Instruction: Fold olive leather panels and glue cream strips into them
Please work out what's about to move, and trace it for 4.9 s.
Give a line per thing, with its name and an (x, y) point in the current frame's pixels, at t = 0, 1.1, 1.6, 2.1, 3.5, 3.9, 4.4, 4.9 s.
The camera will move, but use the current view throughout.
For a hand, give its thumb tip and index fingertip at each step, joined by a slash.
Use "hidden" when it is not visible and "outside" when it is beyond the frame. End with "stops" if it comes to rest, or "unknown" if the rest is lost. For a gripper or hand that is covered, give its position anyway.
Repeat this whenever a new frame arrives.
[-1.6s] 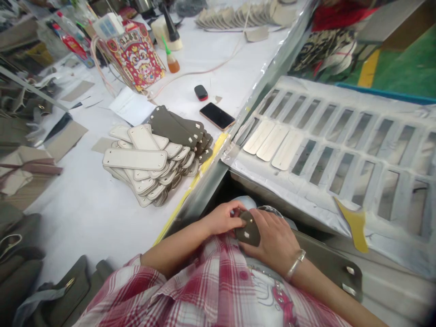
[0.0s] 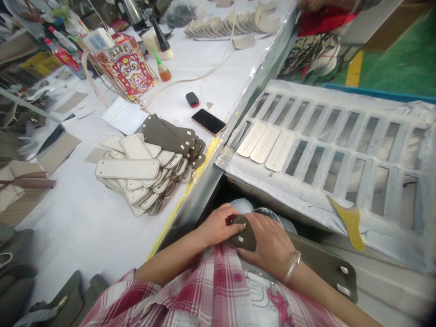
olive leather panel with metal studs: (293, 256) (298, 260) (293, 258) (297, 258) (306, 261) (308, 264) (296, 257) (293, 255)
left hand: (245, 227)/(243, 220) (276, 268)/(292, 233) (278, 270)/(285, 235) (289, 275)/(301, 239) (308, 292)/(333, 256) (309, 291)/(318, 249) (252, 235)/(241, 227) (250, 225)/(238, 231)
right hand: (240, 242)/(243, 220) (291, 273)/(291, 239) (301, 281)/(299, 240) (336, 299)/(335, 256) (372, 286)/(355, 270) (342, 286)/(346, 255) (304, 283)/(313, 244) (299, 279)/(301, 240)

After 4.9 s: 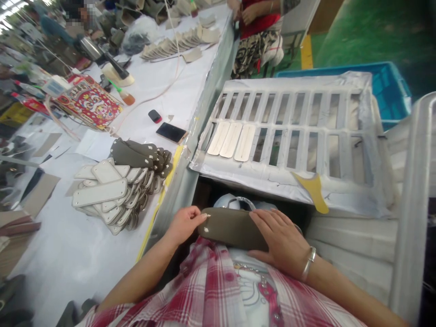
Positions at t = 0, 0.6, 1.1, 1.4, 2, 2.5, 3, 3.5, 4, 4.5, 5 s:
olive leather panel with metal studs: (244, 230) (244, 232) (242, 233) (244, 232) (248, 230) (253, 236) (242, 229) (242, 232) (243, 229) (244, 226) (241, 229)
left hand: (207, 214)/(199, 222) (231, 248)/(236, 214) (229, 247)/(230, 213) (203, 224)/(196, 225) (206, 225)/(195, 233) (231, 229)/(214, 237) (203, 221)/(195, 230) stops
right hand: (251, 249)/(250, 216) (248, 248)/(245, 216) (247, 248)/(244, 218) (248, 247)/(245, 215) (246, 248)/(243, 215) (245, 247)/(244, 212) (243, 246)/(240, 215) (241, 247)/(238, 218) (243, 244)/(240, 216) (243, 243)/(240, 212) (239, 243)/(238, 215)

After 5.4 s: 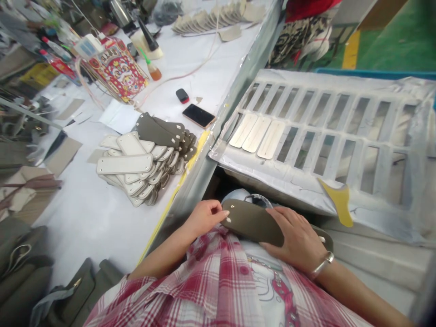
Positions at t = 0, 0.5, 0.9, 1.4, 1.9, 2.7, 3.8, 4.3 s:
olive leather panel with metal studs: (271, 227) (267, 224) (266, 223) (266, 224) (267, 227) (283, 230) (279, 235) (272, 232)
left hand: (228, 212)/(220, 218) (226, 211)/(219, 216) (225, 211)/(216, 216) (226, 214)/(215, 213) (225, 214)/(226, 199) (250, 232)/(259, 198) (279, 222)/(274, 204) (260, 247)/(262, 216)
right hand: (264, 239)/(267, 212) (263, 238)/(266, 210) (262, 238)/(265, 210) (260, 239)/(265, 209) (237, 228)/(239, 202) (242, 242)/(248, 204) (295, 213)/(298, 198) (276, 255)/(277, 218)

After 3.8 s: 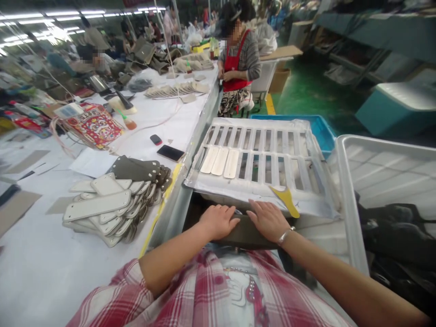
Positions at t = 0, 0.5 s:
left hand: (240, 221)/(236, 210) (232, 247)/(230, 221)
right hand: (250, 212)/(250, 201) (245, 250)/(240, 220)

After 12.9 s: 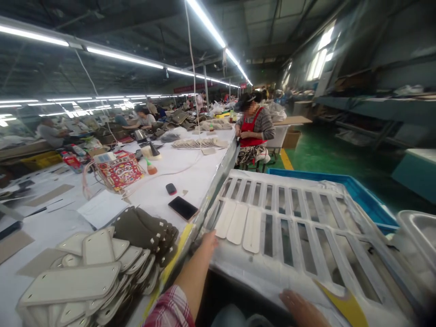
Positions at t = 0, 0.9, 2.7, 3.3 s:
cream strip with olive leather backing: (225, 219) (227, 217) (274, 248) outside
left hand: (215, 228)/(216, 231) (218, 222)/(216, 225) (239, 224)/(236, 224) outside
right hand: (297, 326)/(281, 297) (287, 303)/(274, 285) (298, 289)/(301, 238) outside

